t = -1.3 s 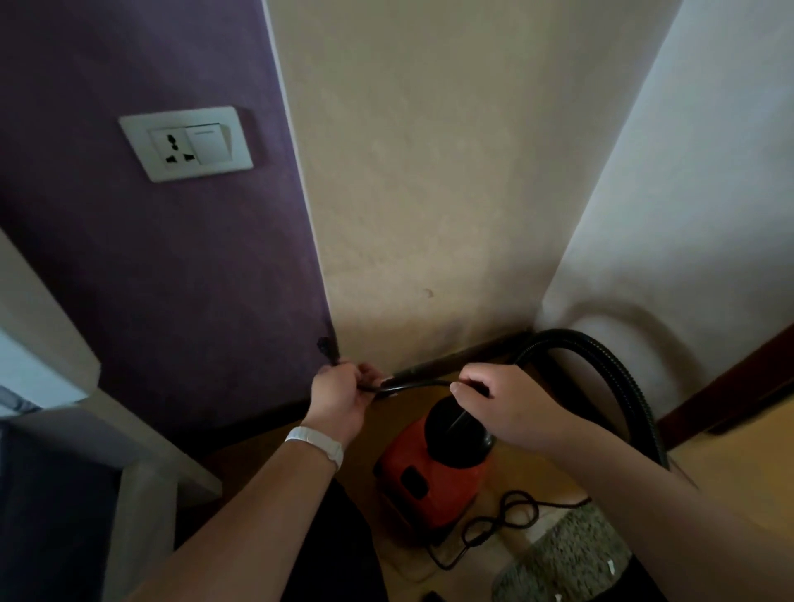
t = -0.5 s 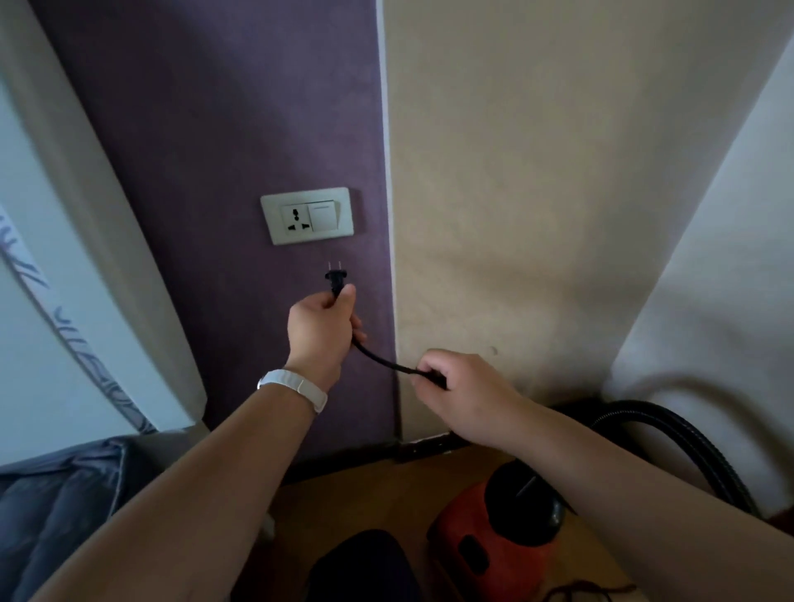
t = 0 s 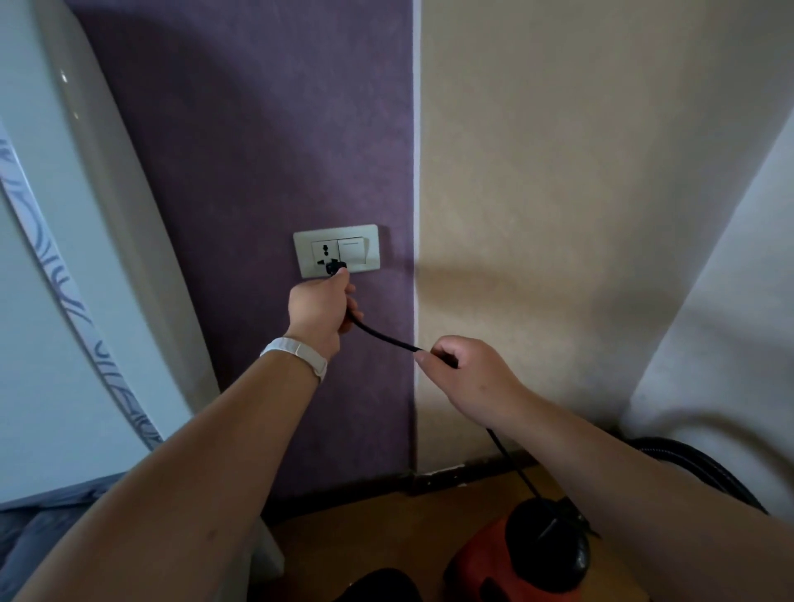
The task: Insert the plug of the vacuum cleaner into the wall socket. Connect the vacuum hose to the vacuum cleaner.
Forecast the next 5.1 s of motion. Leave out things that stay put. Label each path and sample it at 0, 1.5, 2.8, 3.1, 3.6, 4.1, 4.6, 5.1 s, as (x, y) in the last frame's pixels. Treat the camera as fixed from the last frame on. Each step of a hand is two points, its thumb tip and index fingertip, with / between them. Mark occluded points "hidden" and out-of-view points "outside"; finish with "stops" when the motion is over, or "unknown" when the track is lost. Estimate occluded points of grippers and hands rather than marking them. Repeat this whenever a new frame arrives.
black power cord with plug: (376, 334) (378, 321) outside stops
black vacuum hose with floor nozzle: (707, 467) (707, 467) outside outside outside outside outside outside
left hand: (344, 271)/(353, 288) (383, 356)/(391, 379) outside outside outside outside outside outside
right hand: (416, 351)/(442, 379) (432, 366)/(433, 370) outside outside outside outside outside outside

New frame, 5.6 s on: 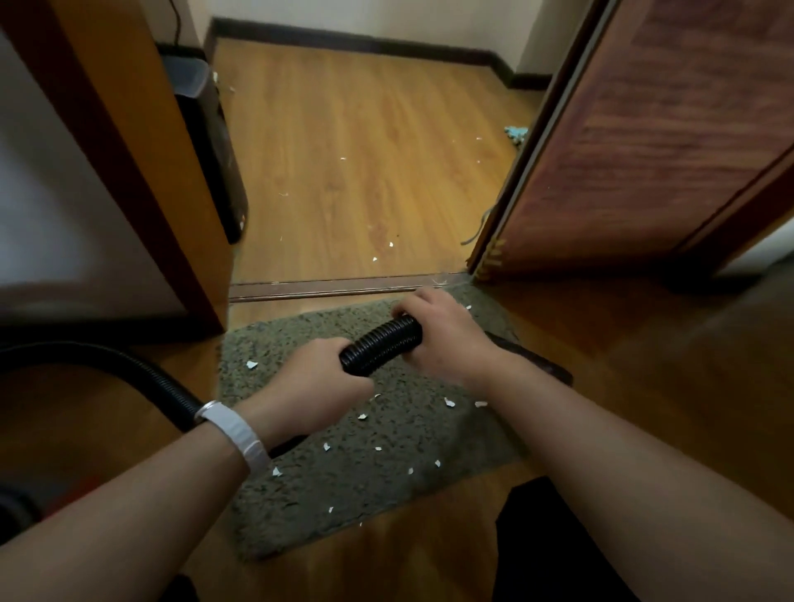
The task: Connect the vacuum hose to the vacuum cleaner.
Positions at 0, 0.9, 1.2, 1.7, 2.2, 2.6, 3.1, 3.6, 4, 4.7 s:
black vacuum hose with floor nozzle: (378, 346) (424, 400) (416, 466) (431, 475) (423, 451) (406, 435) (384, 445) (327, 484) (300, 530) (291, 573)
left hand: (367, 387)/(365, 374) (429, 438)/(418, 402) (346, 325)/(336, 315) (299, 312)/(269, 312) (315, 288)/(296, 308) (304, 284)/(291, 306) (267, 304)/(236, 302) (59, 396)/(10, 365) outside outside
right hand: (403, 349)/(392, 321) (407, 324)/(411, 316) (438, 343)/(429, 325) (474, 351)/(446, 319) (437, 353)/(438, 342) (401, 354)/(411, 340) (385, 351)/(388, 334) (261, 377)/(266, 352) (193, 409)/(203, 378) (158, 443)/(166, 416)

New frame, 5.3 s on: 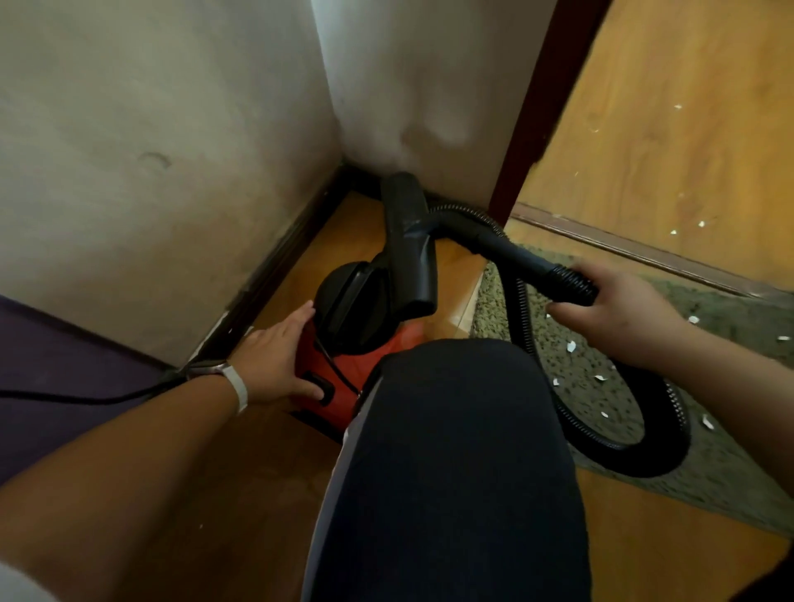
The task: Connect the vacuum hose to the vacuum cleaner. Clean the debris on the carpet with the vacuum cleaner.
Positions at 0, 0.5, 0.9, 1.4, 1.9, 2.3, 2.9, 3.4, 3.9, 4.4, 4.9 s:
black vacuum hose with floor nozzle: (595, 447) (652, 412) (686, 392) (666, 418) (707, 479) (715, 382) (671, 399) (633, 391) (596, 368) (610, 364) (606, 359)
left hand: (327, 396)/(311, 301) (439, 300)/(432, 265) (571, 316)/(580, 302) (555, 350)/(567, 342) (577, 439)/(582, 428) (612, 337)/(629, 320) (606, 326)/(612, 316) (566, 338)/(574, 329) (539, 322)/(549, 313) (550, 316)/(559, 309) (548, 313)/(560, 305)
right hand: (549, 309)/(556, 289) (694, 293)/(697, 272) (777, 289)/(784, 269) outside outside outside (723, 337)/(735, 323) (690, 324)/(703, 316) (636, 319)/(643, 314) (640, 311)/(649, 310) (628, 304)/(638, 308)

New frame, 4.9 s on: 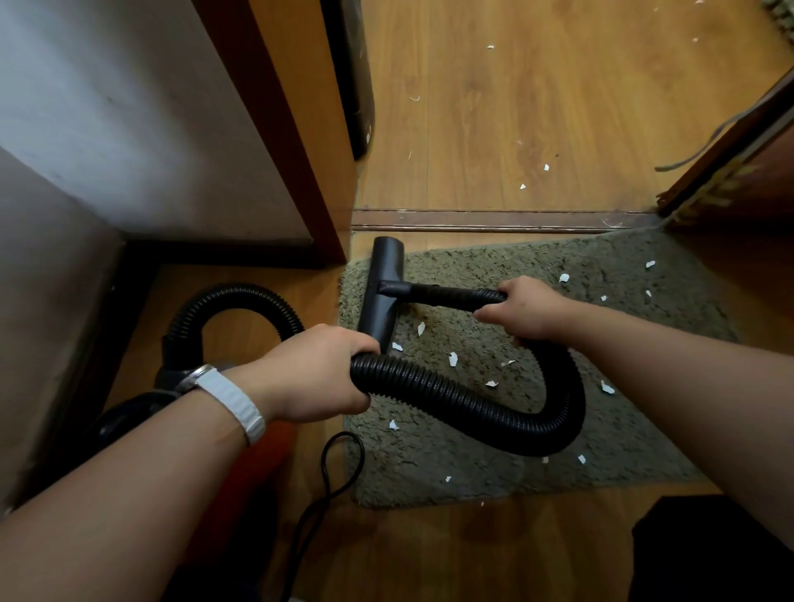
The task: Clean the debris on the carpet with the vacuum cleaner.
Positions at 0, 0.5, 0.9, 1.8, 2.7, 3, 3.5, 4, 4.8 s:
black vacuum hose with floor nozzle: (459, 407) (450, 417) (438, 417) (452, 414) (480, 426) (473, 434) (403, 426) (410, 414) (449, 427)
left hand: (360, 397)/(369, 383) (346, 408)/(352, 395) (332, 417)/(339, 402) (349, 412)/(354, 401) (376, 416)/(386, 406) (362, 425)/(369, 411) (292, 435)/(297, 420) (300, 426)/(305, 411) (328, 434)/(335, 421)
right hand: (476, 314)/(491, 311) (466, 314)/(479, 310) (453, 309)/(473, 309) (479, 289)/(491, 284) (521, 318)/(535, 314) (485, 333)/(501, 329) (407, 322)/(425, 320) (414, 326)/(432, 324) (468, 322)/(485, 320)

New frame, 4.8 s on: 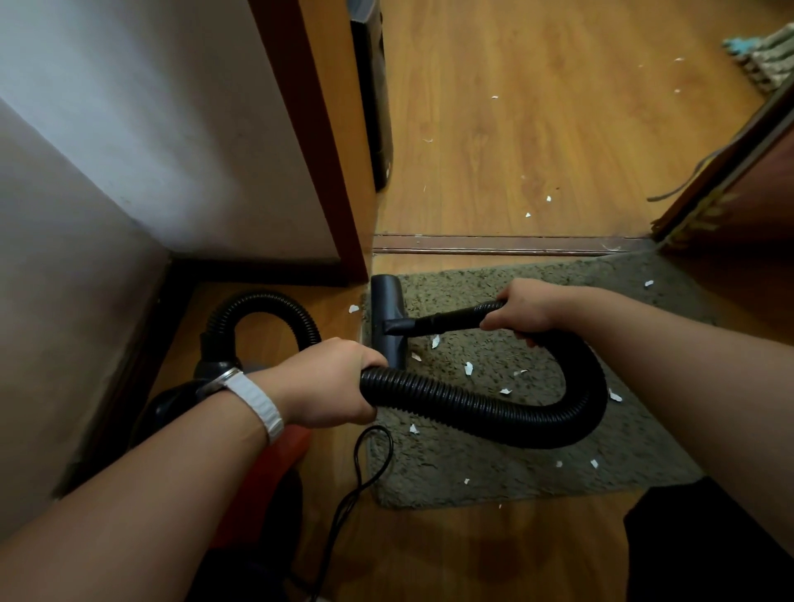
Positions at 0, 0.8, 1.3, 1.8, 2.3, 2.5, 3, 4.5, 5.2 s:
black vacuum hose with floor nozzle: (471, 413) (440, 398) (470, 397) (454, 400) (434, 399) (431, 393) (468, 401) (567, 513) (522, 529)
left hand: (369, 411)/(376, 399) (345, 410)/(347, 393) (373, 407)/(376, 391) (359, 408)/(362, 393) (340, 414)/(336, 398) (337, 414)/(333, 396) (364, 410)/(368, 396) (470, 516)/(458, 489) (429, 532)/(366, 506)
right hand: (485, 325)/(500, 325) (431, 323)/(457, 332) (477, 323)/(502, 335) (458, 317)/(477, 337) (413, 320)/(432, 343) (412, 315)/(428, 341) (461, 321)/(483, 343) (580, 355)/(594, 344) (590, 398)/(587, 387)

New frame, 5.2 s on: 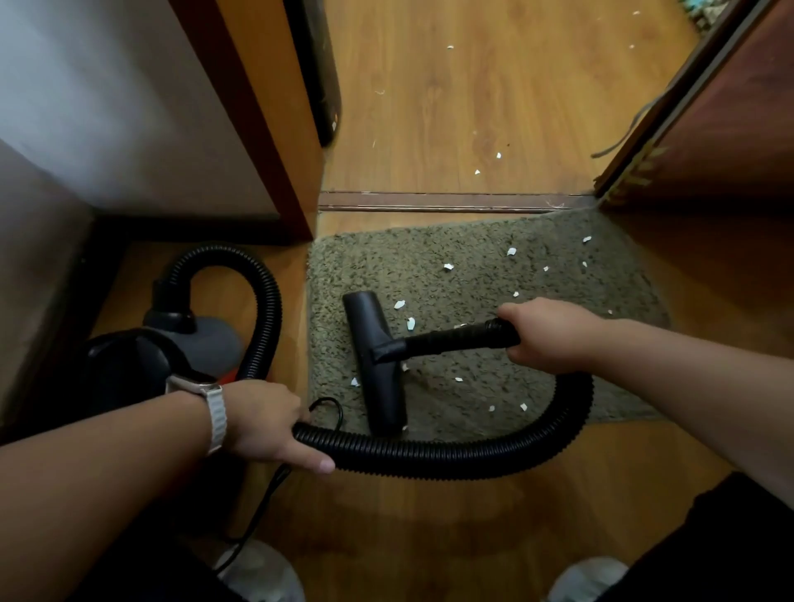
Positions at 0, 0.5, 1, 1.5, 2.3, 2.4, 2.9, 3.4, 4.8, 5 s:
black vacuum hose with floor nozzle: (434, 460) (414, 463) (430, 453) (465, 443) (448, 439) (455, 437) (480, 428) (482, 417) (485, 397) (481, 400)
left hand: (341, 466)/(289, 449) (326, 457)/(265, 431) (340, 445)/(282, 424) (376, 436)/(316, 417) (367, 429)/(311, 409) (370, 427)/(312, 408) (393, 417)/(335, 401) (398, 409)/(338, 393) (414, 378)/(356, 366) (408, 381)/(351, 366)
right hand: (508, 342)/(506, 332) (461, 350)/(465, 337) (477, 343)/(478, 333) (517, 333)/(519, 325) (487, 324)/(491, 316) (493, 324)/(496, 315) (533, 319)/(538, 311) (546, 307)/(556, 301) (548, 295)/(557, 292) (531, 296)/(541, 289)

